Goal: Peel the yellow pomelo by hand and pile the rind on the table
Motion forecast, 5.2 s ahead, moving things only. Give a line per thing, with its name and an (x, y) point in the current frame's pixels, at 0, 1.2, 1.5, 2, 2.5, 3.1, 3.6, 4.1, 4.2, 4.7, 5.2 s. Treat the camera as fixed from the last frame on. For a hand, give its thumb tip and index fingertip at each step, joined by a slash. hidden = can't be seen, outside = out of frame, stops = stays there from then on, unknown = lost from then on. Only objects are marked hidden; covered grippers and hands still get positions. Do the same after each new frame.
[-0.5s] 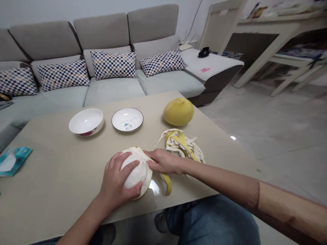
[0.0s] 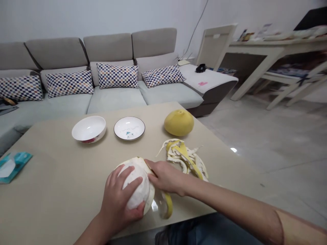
partly peeled pomelo: (135, 184) (132, 184) (131, 187) (133, 186) (134, 187) (132, 183) (128, 184) (126, 177) (126, 178) (129, 184) (130, 185)
curved yellow rind strip: (168, 205) (175, 187) (176, 183) (176, 183) (171, 180) (144, 172) (187, 171) (190, 161) stops
left hand: (139, 197)/(141, 179) (133, 196)/(135, 179) (131, 201)/(133, 185) (133, 200)/(135, 183) (136, 202)/(137, 184) (131, 193)/(134, 176) (124, 189)/(124, 173) (121, 172)/(123, 160) (121, 174)/(123, 161) (125, 192)/(128, 174) (124, 192)/(127, 175)

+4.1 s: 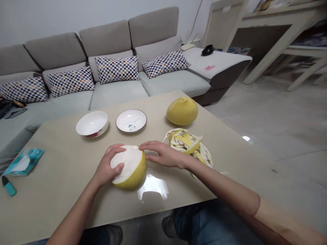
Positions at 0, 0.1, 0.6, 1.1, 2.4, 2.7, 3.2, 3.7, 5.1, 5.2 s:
partly peeled pomelo: (129, 167) (128, 167) (132, 173) (132, 173) (134, 175) (134, 175) (133, 177) (133, 179) (134, 173) (134, 173)
left hand: (124, 162)/(125, 151) (124, 163)/(125, 152) (128, 180)/(130, 164) (127, 180)/(129, 164) (128, 181)/(132, 165) (129, 184)/(132, 167) (127, 185)/(130, 169) (128, 188)/(131, 170) (129, 172)/(130, 158) (129, 173)/(130, 158)
right hand: (146, 157)/(138, 150) (146, 160)/(138, 150) (149, 176)/(149, 164) (148, 176)/(143, 161) (152, 179)/(159, 179) (153, 183)/(147, 162) (150, 185)/(144, 168) (153, 180)/(153, 184) (142, 194)/(145, 178) (142, 190)/(146, 180)

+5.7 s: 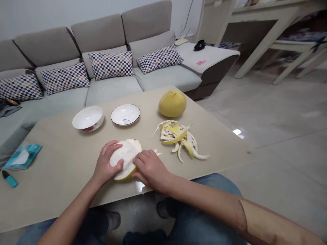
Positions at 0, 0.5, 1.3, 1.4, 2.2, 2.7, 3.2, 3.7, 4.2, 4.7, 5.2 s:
partly peeled pomelo: (126, 160) (126, 158) (128, 157) (128, 157) (130, 155) (132, 154) (132, 155) (133, 155) (133, 155) (133, 156) (130, 153)
long yellow rind strip: (157, 154) (152, 152) (162, 167) (166, 167) (148, 160) (148, 169) (145, 169) (146, 168) (147, 172) (141, 170) (159, 161)
left hand: (122, 158)/(122, 146) (121, 158)/(121, 145) (124, 152)/(123, 140) (124, 150)/(123, 139) (131, 148)/(130, 136) (133, 143)/(134, 137) (133, 144)/(133, 138) (133, 142)/(132, 137) (133, 143)/(132, 138) (133, 143)/(132, 138) (127, 136)/(129, 134)
right hand: (132, 174)/(135, 165) (132, 172)/(134, 167) (131, 174)/(133, 173) (130, 174)/(132, 170) (139, 166)/(141, 161) (137, 164)/(141, 167) (136, 165)/(137, 168) (137, 167)/(142, 165) (136, 167)/(138, 169) (135, 166)/(137, 169) (149, 160)/(149, 161)

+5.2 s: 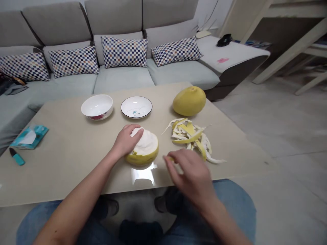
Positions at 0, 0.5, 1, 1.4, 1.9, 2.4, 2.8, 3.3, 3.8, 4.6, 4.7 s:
partly peeled pomelo: (142, 148) (130, 150) (132, 161) (136, 165) (139, 165) (139, 161) (139, 161) (142, 162) (143, 162) stops
long yellow rind strip: (170, 159) (196, 156) stops
left hand: (141, 130)/(142, 127) (120, 135)/(125, 132) (129, 160)/(129, 145) (132, 171)/(138, 151) (139, 167)/(144, 150) (138, 155)/(140, 143) (138, 154)/(141, 143) (142, 157)/(144, 145) (143, 154)/(144, 143) (146, 153)/(147, 143) (146, 153)/(147, 144)
right hand: (167, 158)/(166, 159) (153, 156)/(151, 141) (151, 164)/(148, 151) (151, 172)/(146, 156) (154, 170)/(153, 170) (152, 174)/(148, 155) (150, 170)/(150, 163) (154, 169)/(152, 171) (149, 172)/(150, 170) (152, 171)/(151, 173) (152, 172)/(151, 174)

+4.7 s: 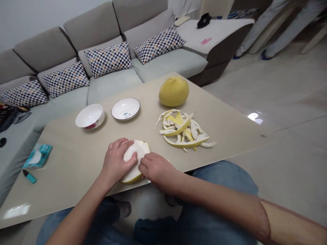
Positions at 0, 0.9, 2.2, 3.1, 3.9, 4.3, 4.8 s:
partly peeled pomelo: (134, 161) (131, 154) (136, 155) stops
thin pale rind strip: hidden hidden hidden (188, 162) (171, 157) (170, 159) (154, 161)
left hand: (133, 152)/(133, 143) (130, 153)/(128, 137) (134, 154)/(134, 140) (132, 151)/(132, 139) (131, 146)/(132, 137) stops
right hand: (143, 168)/(142, 170) (143, 159)/(142, 150) (147, 164)/(148, 160) (146, 166)/(148, 165) (139, 168)/(142, 166) (138, 168)/(141, 168) (137, 169)/(137, 175)

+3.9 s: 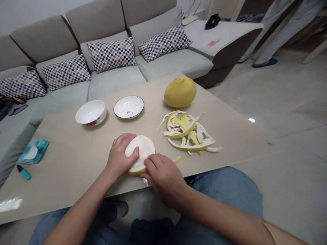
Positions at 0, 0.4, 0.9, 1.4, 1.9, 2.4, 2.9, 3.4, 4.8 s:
partly peeled pomelo: (139, 155) (139, 155) (139, 156) (137, 153) (143, 152) (143, 153) (142, 153) (142, 154) (124, 170)
thin pale rind strip: (176, 161) (175, 162) (159, 164) (154, 157) (157, 157) (155, 161) (153, 163) (157, 163) (177, 153)
left hand: (136, 147)/(137, 138) (135, 146)/(136, 137) (135, 146)/(136, 137) (134, 143)/(133, 133) (141, 141)/(146, 137) (140, 141)/(145, 137) (139, 140)/(144, 137) (139, 140)/(144, 136) (115, 169)/(114, 152)
right hand: (143, 171)/(146, 169) (142, 171)/(145, 171) (142, 172)/(141, 178) (152, 155)/(149, 155) (155, 159)/(155, 151) (156, 159)/(158, 163) (152, 163)/(153, 160) (153, 164)/(154, 161) (126, 195)/(139, 159)

